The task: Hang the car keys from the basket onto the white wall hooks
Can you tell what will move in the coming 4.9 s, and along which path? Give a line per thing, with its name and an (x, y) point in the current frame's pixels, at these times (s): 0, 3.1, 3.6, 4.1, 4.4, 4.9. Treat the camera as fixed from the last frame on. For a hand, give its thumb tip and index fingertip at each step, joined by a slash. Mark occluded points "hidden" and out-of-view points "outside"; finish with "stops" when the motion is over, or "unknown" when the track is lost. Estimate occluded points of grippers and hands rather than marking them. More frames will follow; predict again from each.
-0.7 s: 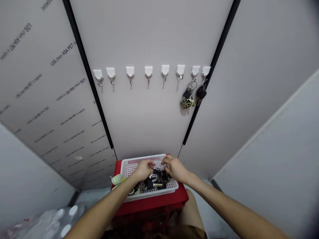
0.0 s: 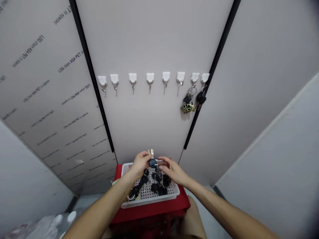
keys with silver clip: (154, 162) (175, 107) stops
bunch of several black-headed keys: hidden (160, 174) (159, 161) (158, 156) (158, 158) (166, 97)
right hand: (160, 168)/(156, 161) (164, 165)/(163, 168) (165, 149)/(165, 148) (163, 151)/(160, 148) (160, 151)/(160, 154) (168, 88)/(167, 92)

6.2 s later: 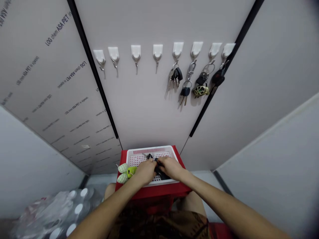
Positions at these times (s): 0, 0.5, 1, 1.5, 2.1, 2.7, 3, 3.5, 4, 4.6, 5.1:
black keys on a ring: (160, 171) (159, 166) (162, 164) (155, 147) (154, 144) (155, 80) (154, 74) (156, 79) stops
pair of round black keys: (150, 157) (150, 157) (150, 157) (150, 157) (150, 157) (150, 157) (150, 157) (150, 157) (148, 162) (155, 148) (143, 121)
left hand: (154, 173)/(157, 167) (155, 171)/(155, 166) (155, 160)/(157, 161) (155, 145)/(156, 148) (155, 143)/(155, 143) (155, 83)/(154, 80) (151, 76)/(149, 76) (149, 145)/(149, 143) (145, 166)/(147, 160) (155, 153)/(157, 147) (145, 123)/(148, 126)
right hand: (161, 167)/(159, 165) (161, 175)/(161, 173) (162, 159)/(163, 162) (157, 153)/(157, 146) (160, 145)/(159, 149) (160, 67)/(160, 70) (159, 64)/(155, 61) (160, 149)/(155, 145) (154, 163)/(149, 162) (153, 142)/(155, 143) (144, 114)/(146, 117)

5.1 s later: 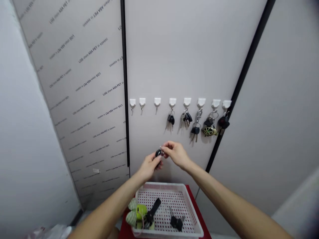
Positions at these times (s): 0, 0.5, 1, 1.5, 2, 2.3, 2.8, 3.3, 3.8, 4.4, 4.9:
pair of round black keys: (159, 153) (155, 116) (156, 120) stops
small black key set: (176, 223) (176, 223) (176, 223) (174, 215) (164, 190) (158, 182) (154, 173) (138, 128) (142, 114) stops
keychain with green charms and black strap: (143, 214) (143, 214) (143, 214) (143, 214) (143, 214) (143, 214) (143, 214) (143, 214) (143, 214) (143, 214) (141, 221)
left hand: (162, 156)/(163, 159) (154, 116)/(156, 120) (158, 152)/(159, 152) (165, 215)/(167, 210) (163, 186)/(163, 184) (158, 177)/(157, 174) (152, 170)/(152, 166) (142, 132)/(144, 131) (138, 122)/(139, 117) (150, 198)/(151, 192) (156, 215)/(150, 211)
right hand: (161, 147)/(162, 150) (158, 107)/(156, 109) (165, 152)/(161, 151) (176, 221)/(171, 216) (165, 185)/(166, 188) (161, 180)/(162, 181) (156, 172)/(155, 176) (139, 123)/(139, 126) (142, 108)/(141, 113) (155, 208)/(162, 215) (150, 204)/(149, 204)

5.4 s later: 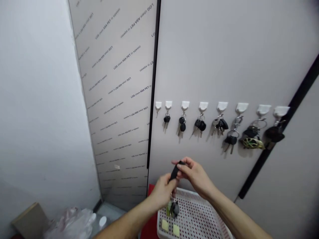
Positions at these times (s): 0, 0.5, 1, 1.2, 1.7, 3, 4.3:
keychain with green charms and black strap: (172, 202) (159, 155) (154, 151) (157, 149) (155, 148) (164, 143) (156, 135)
left hand: (178, 181)/(179, 183) (166, 128)/(166, 133) (155, 119)/(159, 125) (158, 118)/(160, 126) (155, 118)/(158, 125) (203, 134)/(186, 107) (154, 105)/(156, 110)
right hand: (177, 164)/(180, 165) (164, 121)/(167, 120) (156, 113)/(159, 116) (157, 114)/(160, 116) (157, 113)/(160, 117) (203, 137)/(218, 114) (170, 113)/(169, 116)

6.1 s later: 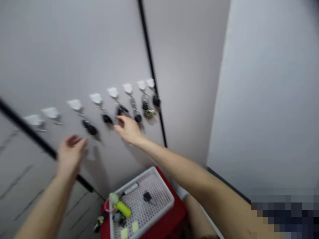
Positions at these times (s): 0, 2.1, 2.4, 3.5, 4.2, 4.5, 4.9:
keys with gold-green charm: (148, 110) hidden hidden (151, 103) (152, 180) (153, 186) (153, 186)
keys with silver clip: (138, 117) (132, 111) (132, 106) hidden hidden hidden hidden
bunch of several black-headed keys: (122, 110) hidden (120, 108) (118, 102) (141, 179) hidden hidden
right hand: (112, 128)/(113, 120) (128, 104)/(127, 107) (127, 96)/(121, 98) (138, 87)/(141, 92) (149, 171)/(147, 174) (152, 174)/(145, 171) (152, 102)/(156, 100)

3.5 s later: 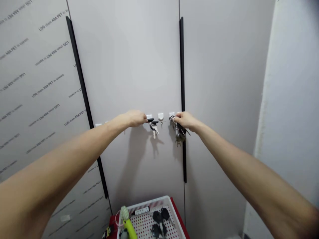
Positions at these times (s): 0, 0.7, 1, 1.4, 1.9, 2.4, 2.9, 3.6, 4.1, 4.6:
black car key fob: (183, 130) (183, 130) (183, 130) (183, 129) (167, 154) hidden hidden hidden hidden hidden
keys with gold-green charm: (179, 131) (167, 212) (167, 222) (167, 222) (167, 222) (167, 222) (167, 222) (167, 222) hidden hidden
bunch of several black-headed keys: (154, 127) (158, 205) hidden hidden hidden hidden hidden hidden hidden hidden
left hand: (148, 122)/(143, 126) (155, 204)/(152, 210) outside/(158, 231) unknown
right hand: (173, 120)/(173, 123) (168, 199)/(165, 202) (171, 204)/(164, 198) (181, 132)/(184, 130) (166, 158)/(167, 160) (155, 175)/(158, 190) (150, 140)/(148, 157) (121, 217)/(123, 212) (135, 211)/(134, 211) (110, 196)/(109, 199)

